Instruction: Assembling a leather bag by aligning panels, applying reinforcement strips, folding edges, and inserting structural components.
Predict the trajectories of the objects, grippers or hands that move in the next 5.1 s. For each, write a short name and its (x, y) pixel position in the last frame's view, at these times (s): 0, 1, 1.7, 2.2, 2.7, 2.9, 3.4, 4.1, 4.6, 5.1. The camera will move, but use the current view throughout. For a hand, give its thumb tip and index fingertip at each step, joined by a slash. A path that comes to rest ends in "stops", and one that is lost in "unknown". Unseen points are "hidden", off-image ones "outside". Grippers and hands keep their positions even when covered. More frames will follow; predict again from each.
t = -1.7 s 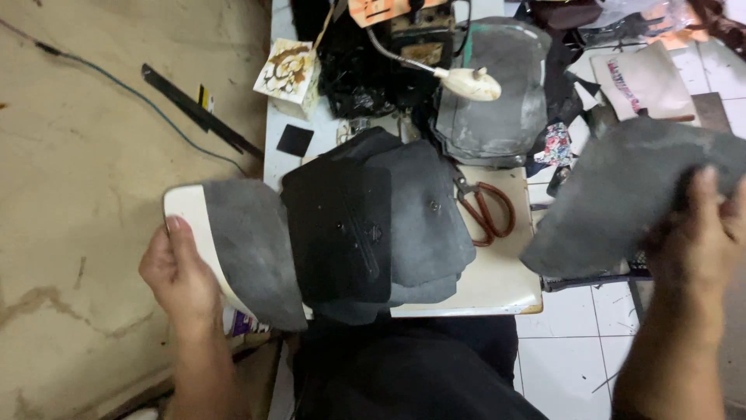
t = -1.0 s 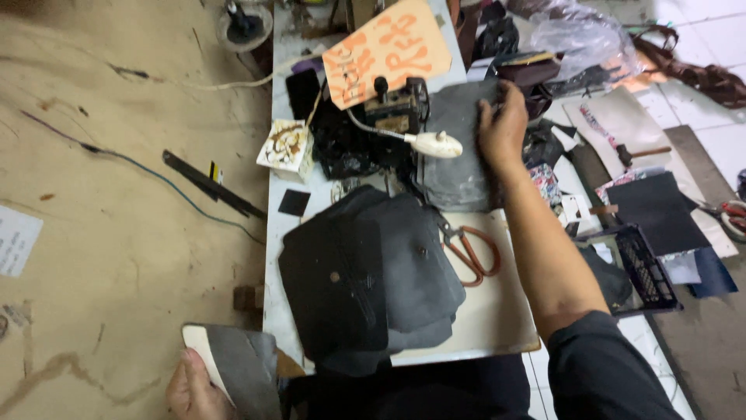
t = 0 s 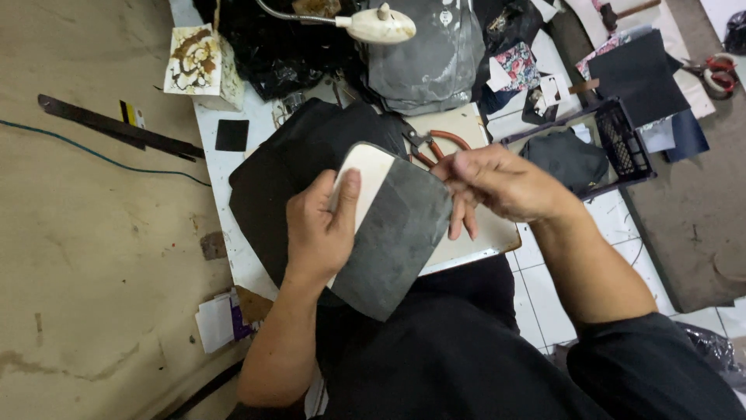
grey panel with white strip: (388, 228) (647, 178) hidden hidden hidden hidden hidden hidden hidden hidden
black leather flap with snap: (280, 210) (280, 210) (280, 210) (280, 210) (280, 210) (295, 221) (266, 224) (300, 205) (317, 202) (316, 180)
left hand: (350, 175)/(348, 209) (341, 202)/(339, 197) (348, 210)/(338, 203) (318, 210)/(315, 201) (263, 210)/(218, 205) (252, 209)/(204, 210) (207, 224)/(214, 222) (267, 217)/(257, 195) (291, 202)/(284, 180) (293, 192)/(280, 173)
right hand: (460, 160)/(436, 191) (692, 194)/(668, 169) (633, 219)/(621, 206) (520, 235)/(525, 202) outside/(127, 405) (357, 316)/(336, 287) (323, 221)/(317, 172) (358, 192)/(339, 196) (362, 218)/(345, 192) (372, 221)/(362, 194)

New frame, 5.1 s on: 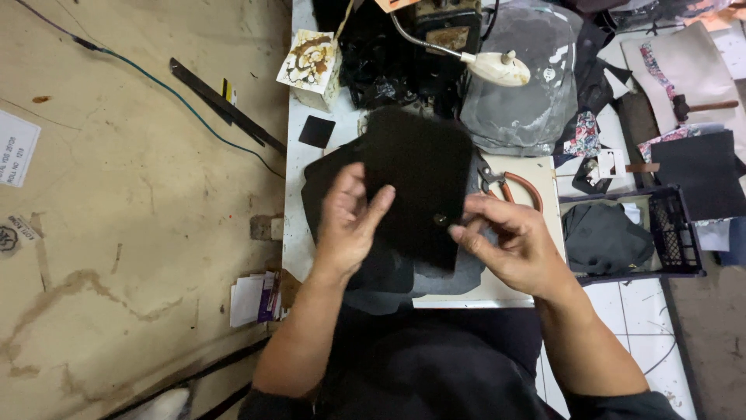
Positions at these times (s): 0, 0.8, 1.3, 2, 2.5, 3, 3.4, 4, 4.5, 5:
black leather flap with snap: (416, 187) (400, 190) (401, 197) (416, 203) (421, 171) (443, 176) (448, 179) (437, 182) (433, 184) (415, 201)
left hand: (391, 192)/(383, 172) (371, 207)/(340, 192) (411, 237)/(409, 230) (385, 210)/(352, 166) (394, 205)/(404, 191) (438, 231)/(449, 200) (429, 233)/(427, 225) (409, 230)/(410, 222) (404, 224)/(398, 219) (337, 216)/(338, 212)
right hand: (458, 236)/(456, 210) (441, 229)/(436, 220) (444, 239)/(437, 231) (457, 252)/(447, 244) (463, 235)/(466, 203) (446, 230)/(442, 220) (436, 231)/(435, 224) (416, 229)/(414, 224) (409, 235)/(404, 227) (462, 205)/(459, 193)

